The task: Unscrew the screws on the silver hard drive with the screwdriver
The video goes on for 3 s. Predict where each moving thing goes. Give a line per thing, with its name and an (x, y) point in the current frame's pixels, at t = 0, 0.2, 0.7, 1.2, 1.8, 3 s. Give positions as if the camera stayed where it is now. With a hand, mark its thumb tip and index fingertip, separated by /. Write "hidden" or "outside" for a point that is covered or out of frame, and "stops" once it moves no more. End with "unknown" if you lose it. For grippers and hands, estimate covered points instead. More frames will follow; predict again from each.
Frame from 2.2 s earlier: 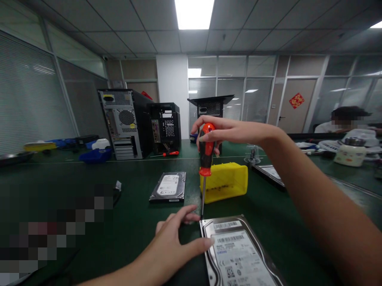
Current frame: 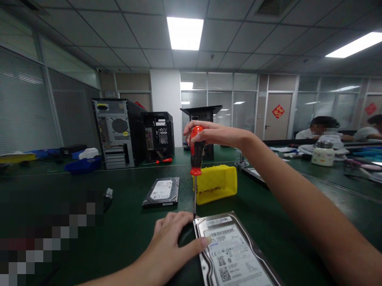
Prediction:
red and black screwdriver: (196, 164) (196, 165) (197, 165) (195, 164) (195, 165) (190, 168)
left hand: (210, 238)/(202, 223) (209, 238)/(199, 221) (208, 238)/(198, 219) (207, 238)/(198, 219) (207, 237)/(196, 221) (208, 237)/(197, 210)
right hand: (193, 140)/(185, 137) (195, 141)/(187, 140) (188, 140)/(188, 140) (194, 142)/(186, 132) (190, 134)/(185, 138) (182, 140)/(177, 142)

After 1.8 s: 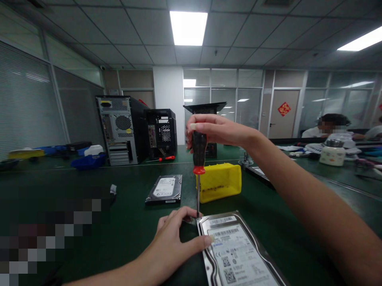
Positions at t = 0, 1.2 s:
left hand: (211, 238)/(200, 220) (212, 237)/(201, 209)
right hand: (195, 130)/(189, 134) (186, 136)/(181, 138)

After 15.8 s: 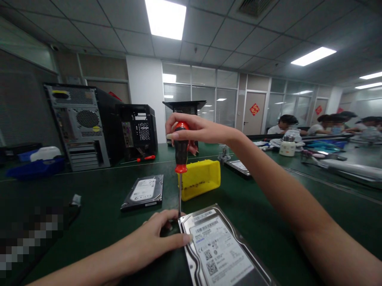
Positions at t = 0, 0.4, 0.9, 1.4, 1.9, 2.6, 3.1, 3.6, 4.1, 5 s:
red and black screwdriver: (181, 161) (175, 162) (178, 162) (178, 162) (178, 163) (176, 167) (173, 168) (175, 168) (179, 167) (180, 166)
right hand: (173, 138)/(168, 135) (172, 140)/(164, 128) (163, 131)/(167, 135) (169, 132)/(168, 134) (176, 133)/(161, 130) (160, 143)/(159, 135) (154, 141)/(156, 140) (159, 132)/(159, 134) (160, 130)/(162, 133) (162, 134)/(163, 141)

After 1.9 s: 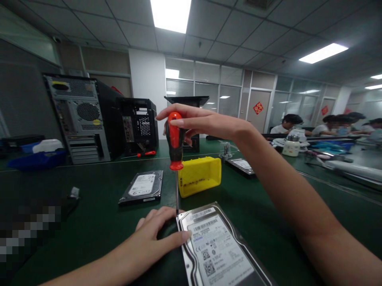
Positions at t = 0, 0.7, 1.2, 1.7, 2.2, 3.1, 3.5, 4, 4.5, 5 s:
red and black screwdriver: (176, 157) (174, 161) (170, 162) (172, 162) (177, 161) (177, 160) (172, 162) (170, 164) (175, 163) (178, 162)
right hand: (174, 123)/(159, 120) (156, 133)/(155, 125) (148, 129)/(153, 131) (155, 121)/(156, 124) (155, 117)/(159, 123) (158, 122)/(160, 132) (161, 121)/(151, 122) (157, 128)/(151, 127) (156, 132)/(164, 127) (153, 132)/(163, 135)

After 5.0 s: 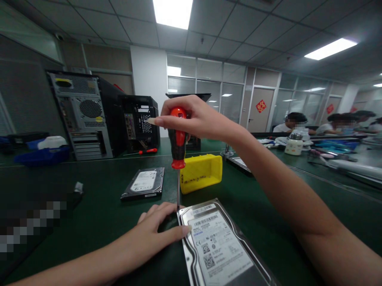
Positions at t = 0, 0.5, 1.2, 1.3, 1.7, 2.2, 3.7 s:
red and black screwdriver: (178, 156) (176, 157) (175, 155) (174, 155) (171, 157) (170, 155) (176, 154)
right hand: (154, 125)/(164, 129) (162, 113)/(160, 126) (156, 119)/(158, 126) (156, 119)/(158, 125) (165, 117)/(149, 120) (155, 124)/(146, 117) (162, 115)/(162, 119)

